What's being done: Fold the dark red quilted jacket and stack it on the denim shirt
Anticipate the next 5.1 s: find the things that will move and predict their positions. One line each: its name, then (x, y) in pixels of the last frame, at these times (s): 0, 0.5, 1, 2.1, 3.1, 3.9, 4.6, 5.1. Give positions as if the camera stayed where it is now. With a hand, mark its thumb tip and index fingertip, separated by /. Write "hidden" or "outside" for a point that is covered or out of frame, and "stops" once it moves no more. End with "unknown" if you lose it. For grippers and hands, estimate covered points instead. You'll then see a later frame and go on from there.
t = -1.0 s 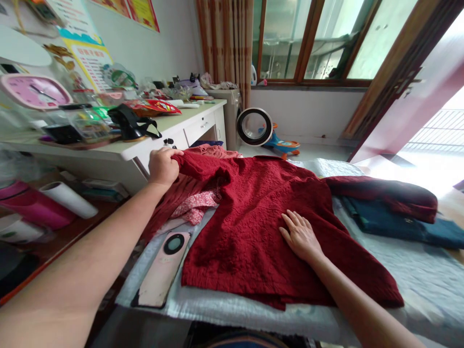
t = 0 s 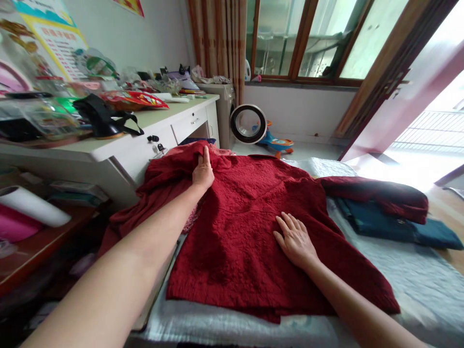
dark red quilted jacket: (255, 224) (256, 223) (257, 225) (260, 222) (264, 222) stops
left hand: (211, 170)/(205, 148) (218, 195)/(209, 182) (216, 204)/(219, 189) (233, 222)/(238, 213) (269, 333)/(272, 304) (280, 323)/(279, 303) (273, 317)/(270, 317) (271, 318)/(270, 319)
right hand: (275, 232)/(276, 217) (275, 231)/(276, 217) (276, 232)/(277, 217) (329, 222)/(334, 220) (367, 259)/(368, 241) (311, 301)/(297, 286) (344, 305)/(317, 285) (397, 317)/(376, 308)

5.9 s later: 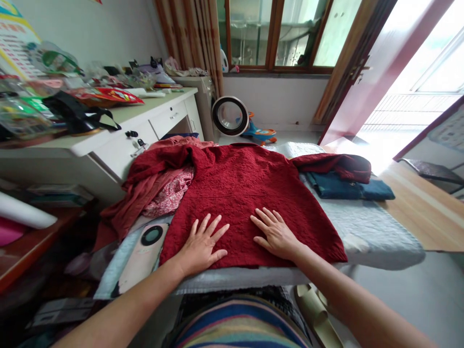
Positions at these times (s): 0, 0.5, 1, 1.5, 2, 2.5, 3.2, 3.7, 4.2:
left hand: (223, 250)/(228, 226) (225, 222)/(224, 205) (225, 223)/(223, 205) (215, 202)/(214, 193) (213, 201)/(211, 189) stops
right hand: (254, 239)/(250, 218) (241, 221)/(243, 203) (256, 199)/(261, 189) (259, 197)/(263, 187) (259, 197)/(262, 188) (240, 191)/(243, 181) (266, 189)/(270, 181) stops

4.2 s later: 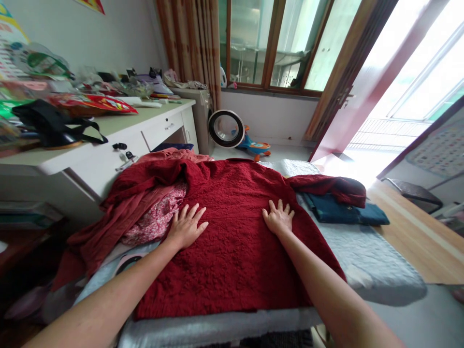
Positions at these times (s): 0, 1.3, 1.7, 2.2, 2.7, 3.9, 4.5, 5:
dark red quilted jacket: (236, 228) (239, 229) (240, 230) (241, 228) (242, 230) (242, 223) (244, 220) (244, 218)
left hand: (205, 224)/(204, 209) (260, 206)/(254, 194) unknown
right hand: (264, 210)/(271, 202) (295, 188)/(295, 192) (290, 190)/(290, 191) (284, 189)/(284, 190) (269, 198)/(277, 191) (255, 187)/(259, 182) stops

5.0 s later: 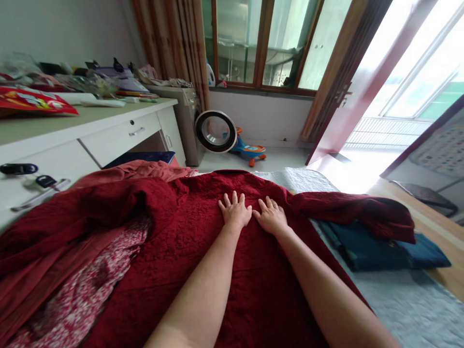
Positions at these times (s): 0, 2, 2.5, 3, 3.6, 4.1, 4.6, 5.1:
dark red quilted jacket: (239, 259) (234, 265) (233, 269) (232, 268) (230, 268) (231, 270) (232, 276) (234, 289)
right hand: (255, 210)/(260, 200) (341, 216)/(341, 206) (368, 213)/(362, 215) unknown

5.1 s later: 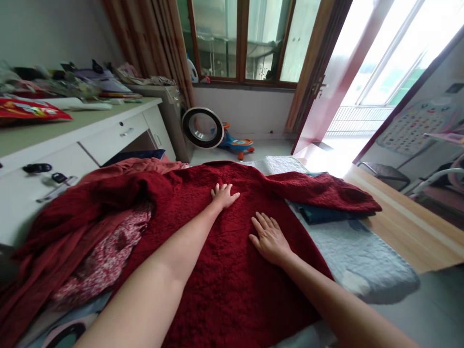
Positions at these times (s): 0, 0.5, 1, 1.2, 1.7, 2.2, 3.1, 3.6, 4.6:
left hand: (239, 194)/(231, 186) (212, 266)/(218, 242) outside outside outside outside outside outside (131, 281)/(144, 260)
right hand: (250, 236)/(251, 219) (265, 250)/(263, 230) outside/(258, 328) (277, 346)/(258, 330) (264, 331)/(261, 332) (267, 347)/(259, 331) (294, 325)/(274, 312) (342, 311)/(322, 305) (217, 249)/(220, 228)

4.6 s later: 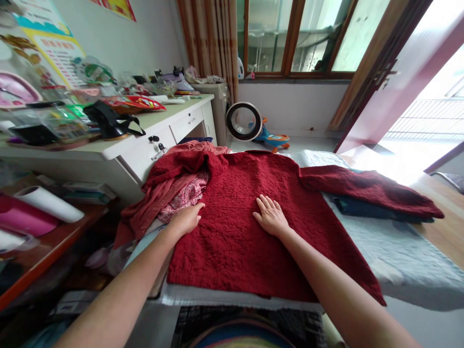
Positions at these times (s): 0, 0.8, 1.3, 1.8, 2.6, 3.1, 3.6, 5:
left hand: (198, 216)/(204, 207) (227, 230)/(231, 212) (207, 242)/(211, 223) (194, 227)/(202, 219) (200, 229)/(206, 221) (195, 200)/(200, 195) (207, 194)/(212, 194) (224, 186)/(225, 187)
right hand: (254, 213)/(257, 199) (275, 201)/(279, 192) (263, 202)/(263, 195) (253, 215)/(253, 205) stops

